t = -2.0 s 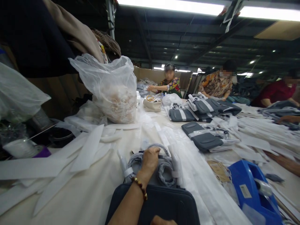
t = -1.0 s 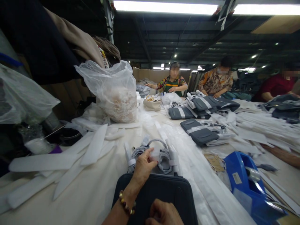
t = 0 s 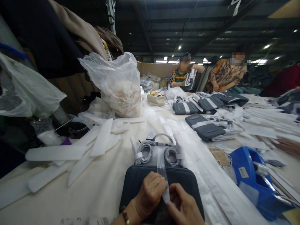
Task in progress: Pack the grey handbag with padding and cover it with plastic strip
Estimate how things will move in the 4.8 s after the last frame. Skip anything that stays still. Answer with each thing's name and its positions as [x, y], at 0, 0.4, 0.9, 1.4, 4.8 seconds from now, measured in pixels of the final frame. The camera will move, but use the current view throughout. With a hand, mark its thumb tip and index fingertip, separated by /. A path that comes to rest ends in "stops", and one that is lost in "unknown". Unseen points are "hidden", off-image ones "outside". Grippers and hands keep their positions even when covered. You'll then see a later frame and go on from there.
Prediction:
translucent plastic strip: [163, 178] [162, 177] [160, 180] [159, 186] [159, 213]
left hand: [164, 182]/[167, 189] [162, 182]/[166, 189] [151, 179]/[161, 172] [153, 182]/[163, 177] [163, 224]/[163, 176]
right hand: [166, 199]/[166, 196] [171, 187]/[161, 180] [166, 187]/[160, 191] [162, 198]/[160, 210] unknown

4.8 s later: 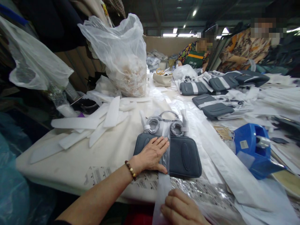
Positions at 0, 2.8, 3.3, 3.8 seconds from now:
translucent plastic strip: [164, 169] hidden hidden [166, 147]

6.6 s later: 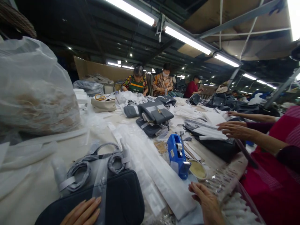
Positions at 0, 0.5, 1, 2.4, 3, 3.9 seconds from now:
grey handbag: [96, 194] [96, 194] [96, 194] [96, 194] [96, 194] [98, 200]
translucent plastic strip: hidden [99, 196] [101, 204] [102, 205] [101, 196] [97, 196]
right hand: [191, 183]/[190, 189] [197, 191]/[199, 198] [124, 224]/outside [101, 180]/[103, 172] [106, 212]/[87, 207] [126, 161]/[126, 154]

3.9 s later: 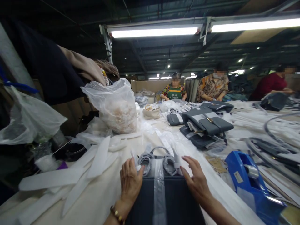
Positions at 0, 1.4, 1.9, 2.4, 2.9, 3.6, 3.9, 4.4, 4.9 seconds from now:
grey handbag: [160, 194] [156, 193] [160, 197] [162, 202] [159, 193] stops
brown hang tag with string: hidden hidden hidden hidden hidden [215, 162] [218, 159] [203, 162] [182, 176]
left hand: [142, 166]/[138, 161] [144, 165]/[141, 163] [137, 184]/[136, 177] [155, 161]/[157, 152] [153, 158]/[156, 161] [154, 157]/[155, 162] [155, 157]/[155, 162] [161, 154]/[164, 147] [182, 149]/[186, 153]
right hand: [181, 168]/[179, 160] [139, 147]/[145, 142] [185, 184]/[183, 180] [187, 200]/[184, 189] unknown

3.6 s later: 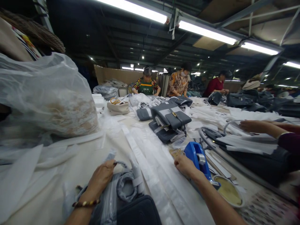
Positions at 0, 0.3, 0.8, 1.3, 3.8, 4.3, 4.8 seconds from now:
brown hang tag with string: [176, 155] [178, 155] [161, 167] [134, 194] hidden hidden [115, 176]
left hand: [114, 163]/[115, 170] [114, 164]/[116, 169] [119, 161]/[124, 151] [139, 155]/[144, 158] unknown
right hand: [173, 164]/[176, 166] [179, 140]/[180, 143] [160, 137]/[163, 138] [135, 152]/[138, 154] unknown

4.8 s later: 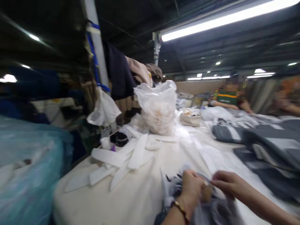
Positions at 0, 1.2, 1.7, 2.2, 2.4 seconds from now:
brown hang tag with string: [206, 193] hidden hidden hidden [224, 186]
left hand: [210, 181]/[205, 183] [199, 169]/[199, 176] unknown
right hand: [208, 181]/[214, 189] [200, 178]/[203, 188] unknown

